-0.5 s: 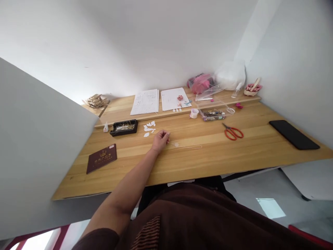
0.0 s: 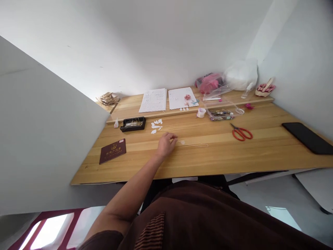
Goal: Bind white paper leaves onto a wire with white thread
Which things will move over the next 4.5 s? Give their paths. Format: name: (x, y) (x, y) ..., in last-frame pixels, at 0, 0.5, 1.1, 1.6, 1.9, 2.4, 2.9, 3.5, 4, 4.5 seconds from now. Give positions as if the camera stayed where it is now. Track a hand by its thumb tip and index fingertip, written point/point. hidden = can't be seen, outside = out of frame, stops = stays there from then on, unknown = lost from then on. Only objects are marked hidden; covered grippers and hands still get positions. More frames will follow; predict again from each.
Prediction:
loose strand of white thread: (198, 145) (197, 145) (184, 146) (195, 143) (204, 141) (188, 142) (189, 138) (190, 142) (190, 143) (189, 140)
left hand: (177, 140)/(179, 138) (184, 141)/(183, 139) (180, 141)/(178, 136) (176, 138)/(176, 134) (172, 140)/(171, 139) (171, 142)/(171, 140) (185, 137)/(186, 138) (188, 140)/(189, 141) (186, 140)/(188, 142) (181, 133)/(182, 135)

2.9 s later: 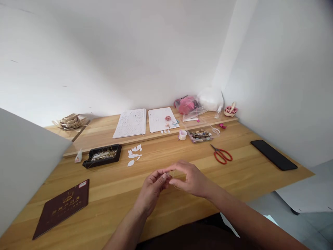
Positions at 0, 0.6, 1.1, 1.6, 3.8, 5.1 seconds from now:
loose strand of white thread: (172, 174) (173, 175) (174, 176) (172, 173) (182, 172) hidden
left hand: (167, 174)/(169, 171) (171, 172)/(172, 172) (169, 172)/(171, 173) (163, 165)/(164, 165) unknown
right hand: (171, 180)/(166, 170) (195, 125)/(194, 125) (194, 119)/(194, 118) (178, 189)/(178, 165) (186, 168)/(187, 167) (183, 179)/(183, 175)

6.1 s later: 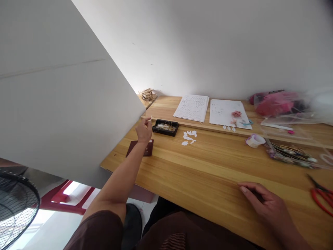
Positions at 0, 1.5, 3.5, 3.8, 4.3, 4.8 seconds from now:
left hand: (150, 122)/(151, 119) (219, 162)/(223, 162) (221, 162)/(218, 163) stops
right hand: (242, 188)/(240, 186) (294, 231)/(266, 222) (295, 154)/(305, 155) (317, 164)/(319, 164) (313, 161)/(317, 160) (290, 145)/(295, 145)

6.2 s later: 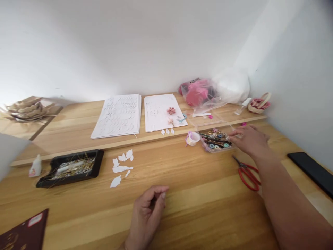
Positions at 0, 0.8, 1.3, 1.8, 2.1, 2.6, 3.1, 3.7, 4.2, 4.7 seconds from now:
small white thread spool: hidden hidden hidden hidden hidden (228, 137) (228, 138) (207, 163) (195, 170) (187, 175)

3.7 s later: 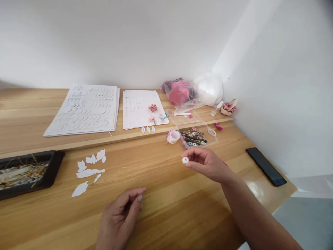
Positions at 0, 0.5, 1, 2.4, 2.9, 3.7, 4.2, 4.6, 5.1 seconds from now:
small white thread spool: (185, 160) (175, 168) (167, 174) (156, 173) (160, 173) (160, 173) (160, 173) (160, 173) hidden
left hand: (141, 197)/(143, 192) (142, 197)/(143, 192) (140, 194)/(143, 190) (155, 204)/(161, 194) (152, 199)/(156, 186) (169, 222)/(169, 216) (168, 220)/(171, 211) (168, 218)/(171, 211) (167, 216)/(170, 210)
right hand: (185, 163)/(183, 159) (176, 172)/(173, 168) (168, 178)/(166, 171) (156, 177)/(158, 173) (169, 172)/(167, 170) (140, 176)/(141, 174) (102, 175)/(97, 171) (105, 176)/(101, 171) (95, 173)/(90, 173)

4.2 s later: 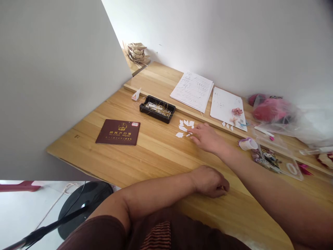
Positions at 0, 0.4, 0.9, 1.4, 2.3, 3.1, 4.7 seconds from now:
white paper leaf: (183, 128) (183, 128) (183, 129) (169, 138) (189, 156) stops
right hand: (192, 136)/(187, 132) (192, 137)/(188, 133) (189, 132)/(182, 130) (179, 141)/(168, 139) (191, 130)/(181, 129) (190, 129)/(183, 128) (183, 128)/(174, 125)

